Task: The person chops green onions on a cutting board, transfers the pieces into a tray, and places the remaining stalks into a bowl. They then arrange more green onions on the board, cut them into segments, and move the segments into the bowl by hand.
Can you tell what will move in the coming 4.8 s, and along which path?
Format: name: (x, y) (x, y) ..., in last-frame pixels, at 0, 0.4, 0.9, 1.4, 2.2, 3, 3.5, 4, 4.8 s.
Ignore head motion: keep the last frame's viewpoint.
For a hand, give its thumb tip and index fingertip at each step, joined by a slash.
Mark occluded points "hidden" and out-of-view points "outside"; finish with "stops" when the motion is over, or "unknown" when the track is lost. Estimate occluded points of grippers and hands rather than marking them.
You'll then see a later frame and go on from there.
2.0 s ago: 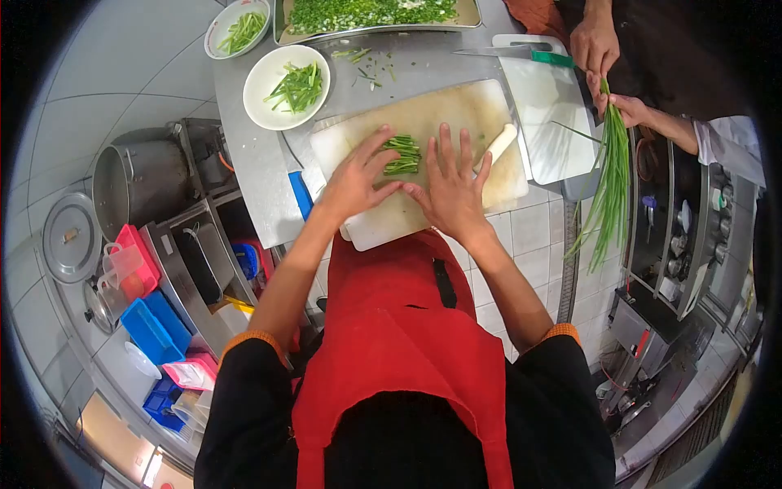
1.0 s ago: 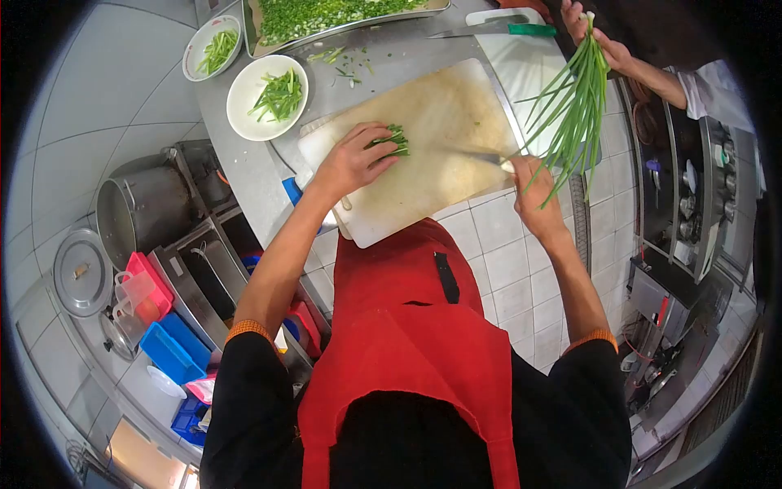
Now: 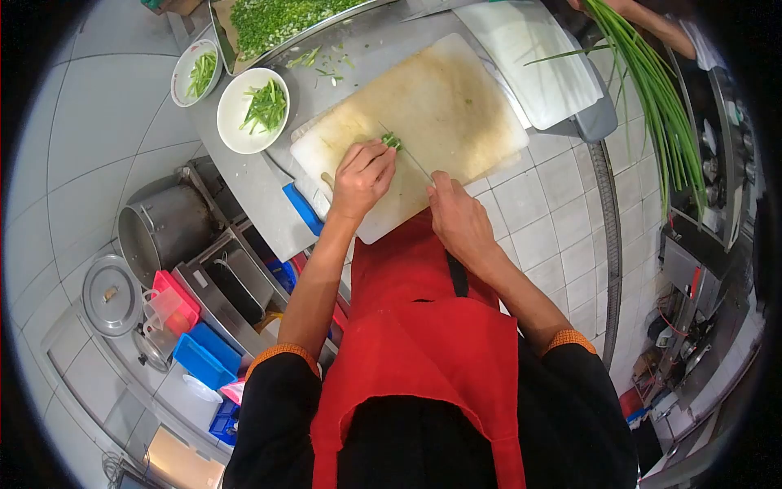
white-handled knife: (428, 178) (419, 167) (448, 192) (422, 168) (425, 188) (448, 210) (429, 198) (426, 197) (435, 205)
bundle of short green onion stalks: (389, 143) (388, 143) (390, 143) (389, 142) (392, 159) (393, 160) (393, 169) stops
left hand: (391, 158)/(391, 153) (391, 158)/(392, 155) (391, 157)/(393, 155) (392, 157)/(393, 155) (393, 175)/(394, 173) (394, 173)/(394, 172) (397, 183)/(397, 184) unknown
right hand: (431, 191)/(439, 187) (432, 187)/(437, 185) (453, 210)/(461, 209) (432, 188)/(439, 186) (432, 207)/(442, 204) (458, 230)/(465, 228) (437, 217)/(446, 214) (435, 215)/(444, 213) (443, 226)/(452, 225)

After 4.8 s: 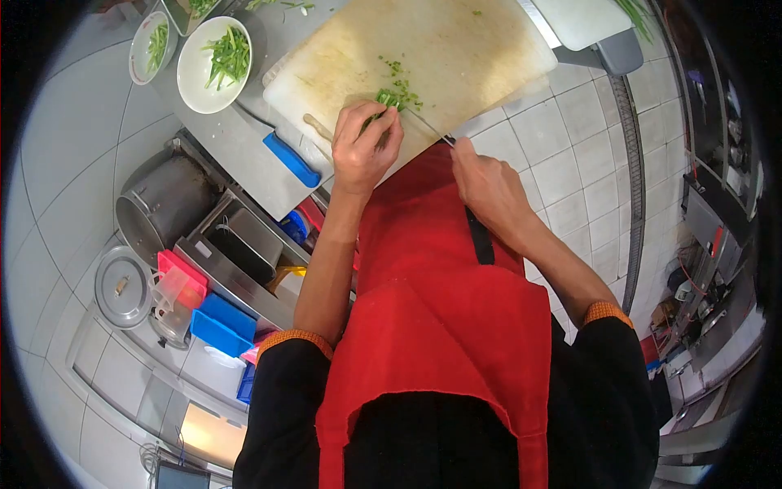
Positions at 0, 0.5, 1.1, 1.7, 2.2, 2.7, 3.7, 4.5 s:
white-handled knife: (446, 139) (427, 127) (422, 124) (437, 138) (459, 160) (428, 135) (420, 133) (432, 143)
right hand: (458, 164)/(469, 162) (443, 148)/(452, 145) (436, 148)/(445, 144) (450, 161)/(458, 159) (467, 177)/(475, 175) (442, 153)/(449, 149) (440, 152)/(445, 150) (447, 162)/(454, 159)

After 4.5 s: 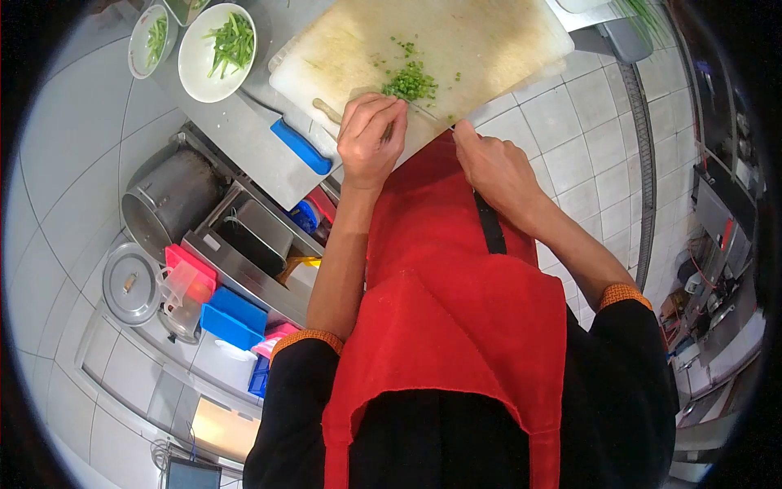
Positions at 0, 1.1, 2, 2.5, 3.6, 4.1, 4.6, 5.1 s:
white-handled knife: (448, 126) (447, 127) (447, 130) (474, 153) (470, 152) (436, 132) (468, 152) (465, 146)
left hand: (401, 106)/(401, 103) (401, 110)/(400, 107) (399, 111)/(398, 108) (400, 112)/(400, 109) (396, 113)/(396, 111) (392, 115)/(393, 111) (393, 115)/(391, 113) (395, 125)/(379, 119)
right hand: (464, 146)/(471, 143) (464, 146)/(468, 142) (461, 150)/(468, 145) (483, 172)/(492, 171) (477, 170)/(487, 167) (455, 152)/(459, 148) (479, 170)/(487, 167) (467, 162)/(483, 163)

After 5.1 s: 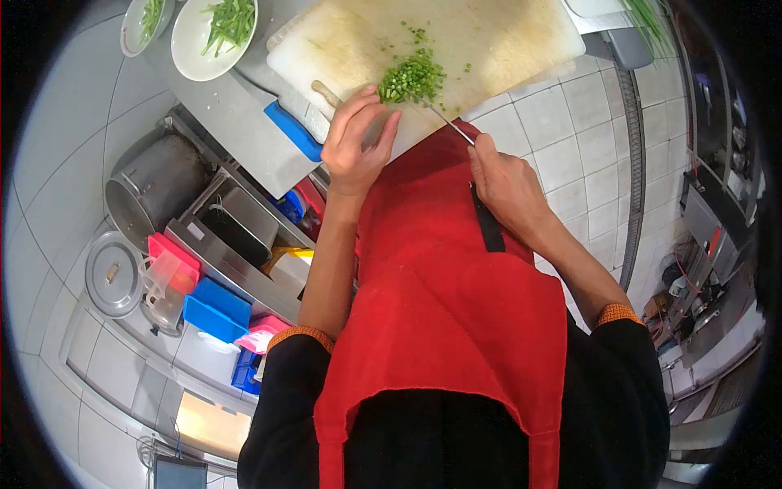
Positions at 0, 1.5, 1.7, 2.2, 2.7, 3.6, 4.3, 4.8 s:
white cutting board: (424, 37) (424, 37) (424, 37) (424, 37) (422, 26) (410, 11) hidden (438, 24)
white-handled knife: (468, 139) (492, 97) (496, 77) (506, 70) (516, 22) (636, 17) hidden (613, 25)
bundle of short green onion stalks: (411, 78) (411, 78) (411, 78) (411, 78) (411, 78) (390, 64) hidden hidden
small green onion scrap: hidden (342, 76) (342, 76) (350, 54) hidden hidden hidden hidden
left hand: (397, 113)/(382, 105) (318, 5)/outside outside (348, 56)/(351, 45) outside (262, 93)/(264, 79) outside (306, 79)/(299, 84)
right hand: (470, 156)/(485, 157) (494, 117)/(509, 121) (495, 95)/(511, 100) (507, 88)/(519, 95) (513, 29)/(533, 34) (604, 20)/(623, 26) unknown

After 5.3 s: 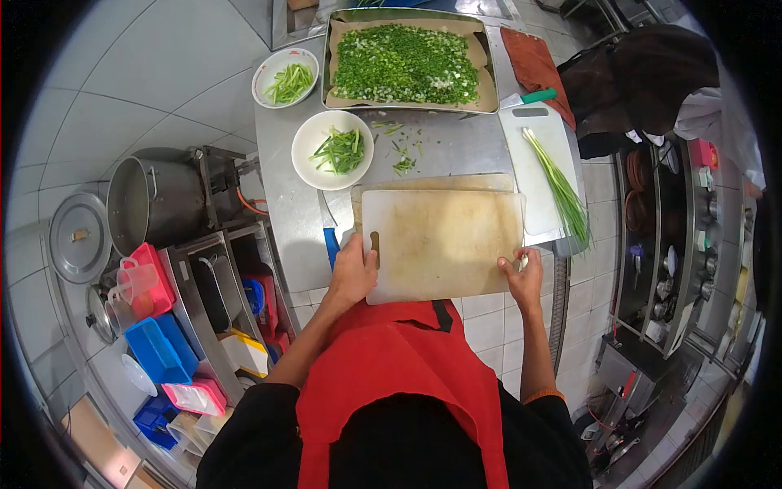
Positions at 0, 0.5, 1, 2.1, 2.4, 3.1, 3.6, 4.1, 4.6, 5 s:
white cutting board: (442, 244) (431, 233) stops
white-handled knife: (523, 244) (484, 224) (490, 222) stops
handful of green onion segments: hidden hidden hidden hidden hidden (344, 139) (351, 119) (392, 179) (414, 229) (417, 228)
pale green onion piece: hidden hidden hidden (334, 147) (301, 97) hidden hidden hidden hidden hidden
left hand: (375, 253)/(366, 251) (333, 224)/(325, 218) (309, 173)/(293, 159) (288, 183)/(288, 176) (291, 185)/(292, 178) (296, 187)/(295, 180) unknown
right hand: (501, 260)/(516, 254) (474, 231)/(484, 206) (340, 164)/(336, 134) (333, 149)/(332, 152) (309, 102)/(310, 107) (341, 146)/(344, 133) (344, 125)/(350, 124) (389, 182)/(389, 183) (431, 239)/(429, 216) (422, 253)/(446, 219)

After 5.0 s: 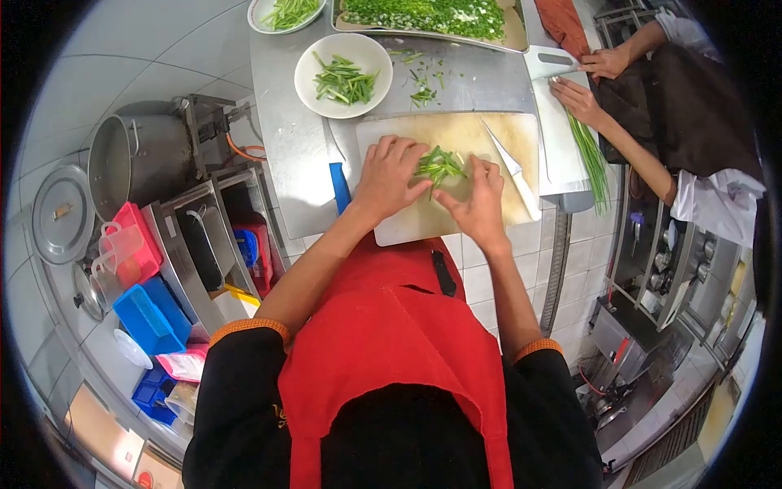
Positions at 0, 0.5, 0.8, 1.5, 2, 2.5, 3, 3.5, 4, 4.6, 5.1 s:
left hand: (424, 184)/(426, 149) (414, 172)/(417, 156) (412, 172)/(414, 157) (407, 196)/(414, 191) (418, 173)/(419, 163) (411, 166)/(410, 167) (369, 105)/(380, 109) (326, 23)/(325, 13) (418, 161)/(419, 149) (415, 174)/(414, 163) (417, 188)/(418, 181)
right hand: (442, 193)/(470, 157) (444, 195)/(468, 170) (444, 195)/(457, 176) (458, 176)/(456, 161) (450, 178)/(452, 164) (462, 180)/(468, 166) (467, 174)/(473, 162) (470, 168)/(468, 159) (458, 173)/(456, 166) (472, 162)/(471, 156) (472, 164)/(465, 152)

